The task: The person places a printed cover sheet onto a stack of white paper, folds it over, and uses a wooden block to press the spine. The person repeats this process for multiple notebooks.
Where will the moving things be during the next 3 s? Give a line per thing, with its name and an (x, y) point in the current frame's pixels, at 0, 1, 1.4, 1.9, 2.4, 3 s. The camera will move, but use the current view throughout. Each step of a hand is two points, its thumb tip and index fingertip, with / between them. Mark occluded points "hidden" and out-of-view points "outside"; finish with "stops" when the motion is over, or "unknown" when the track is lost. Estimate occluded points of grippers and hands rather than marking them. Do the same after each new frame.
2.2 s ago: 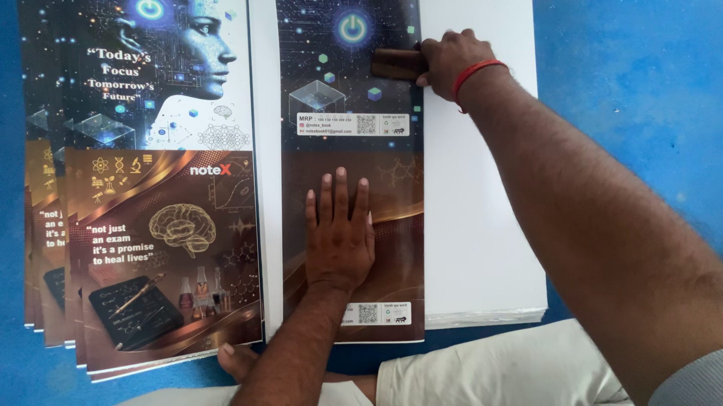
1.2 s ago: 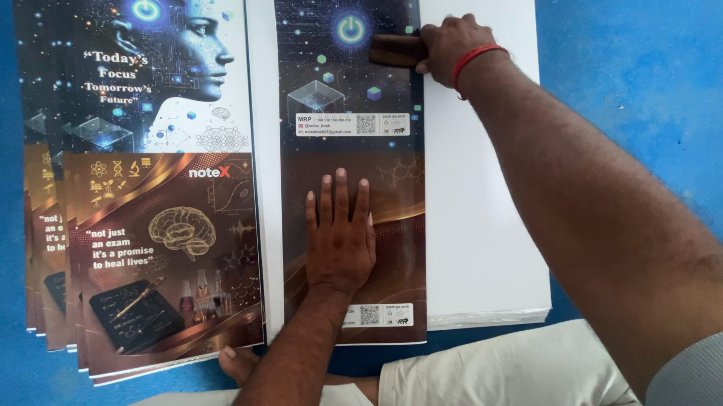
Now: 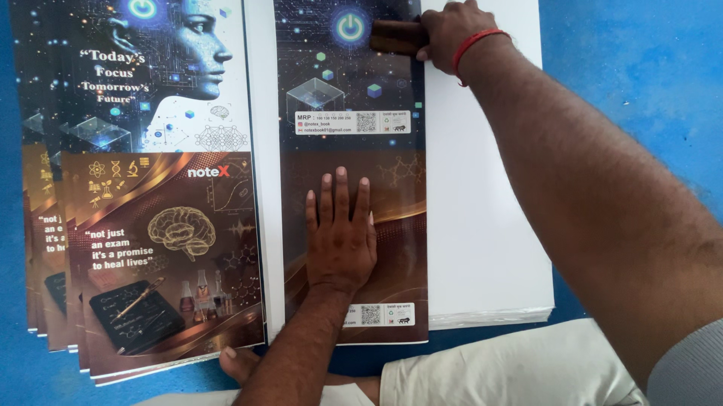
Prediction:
dark wooden block: (415, 38) (416, 29) (416, 27) (413, 21) (411, 18) (409, 17)
right hand: (421, 54)/(433, 28) (423, 46)/(433, 26) (422, 44)/(435, 25) (421, 34)/(427, 15) (422, 32)/(426, 14) (422, 28)/(443, 25)

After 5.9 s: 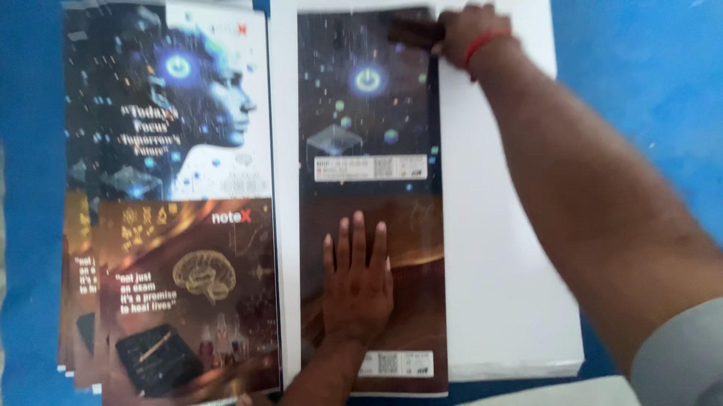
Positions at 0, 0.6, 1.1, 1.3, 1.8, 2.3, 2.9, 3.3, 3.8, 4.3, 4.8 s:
dark wooden block: (429, 35) (434, 20) (436, 4) (436, 2) outside outside outside outside outside (467, 23) (444, 177)
folded printed notebook cover with pages: (371, 197) (376, 182) (376, 177) (375, 178) (374, 175) (375, 174) (374, 173) (373, 173) (372, 172) (371, 173) (377, 186)
left hand: (387, 263)/(379, 224) (389, 247)/(381, 212) (390, 243)/(381, 208) (390, 242)/(381, 207) (390, 239)/(382, 205) (389, 240)/(383, 206) (388, 238)/(381, 205) (388, 237)/(381, 204) (388, 236)/(380, 203) (387, 232)/(378, 200) (410, 224)/(381, 189)
right hand: (433, 46)/(446, 25) (434, 35)/(448, 15) (438, 19)/outside (439, 14)/outside (440, 6)/outside (440, 1)/outside outside outside outside (476, 43)/(480, 34) (438, 176)/(435, 174)

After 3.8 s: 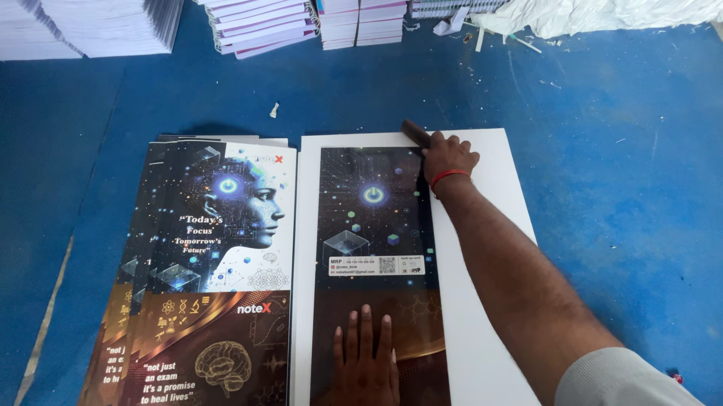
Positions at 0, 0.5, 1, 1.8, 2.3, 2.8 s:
dark wooden block: (426, 141) (447, 171) (443, 293) (486, 297) (604, 306) (603, 317)
folded printed notebook cover with pages: (376, 288) (376, 287) (381, 300) (305, 275) (240, 286) (225, 296)
left hand: (393, 353)/(384, 318) (391, 348)/(382, 314) (414, 340)/(385, 305) (266, 273)/(254, 269) (216, 313)/(170, 298) (361, 344)/(327, 329)
right hand: (425, 151)/(436, 144) (456, 184)/(459, 178) (437, 292)/(434, 291) (485, 302)/(476, 292) (611, 321)/(617, 304) (539, 333)/(573, 323)

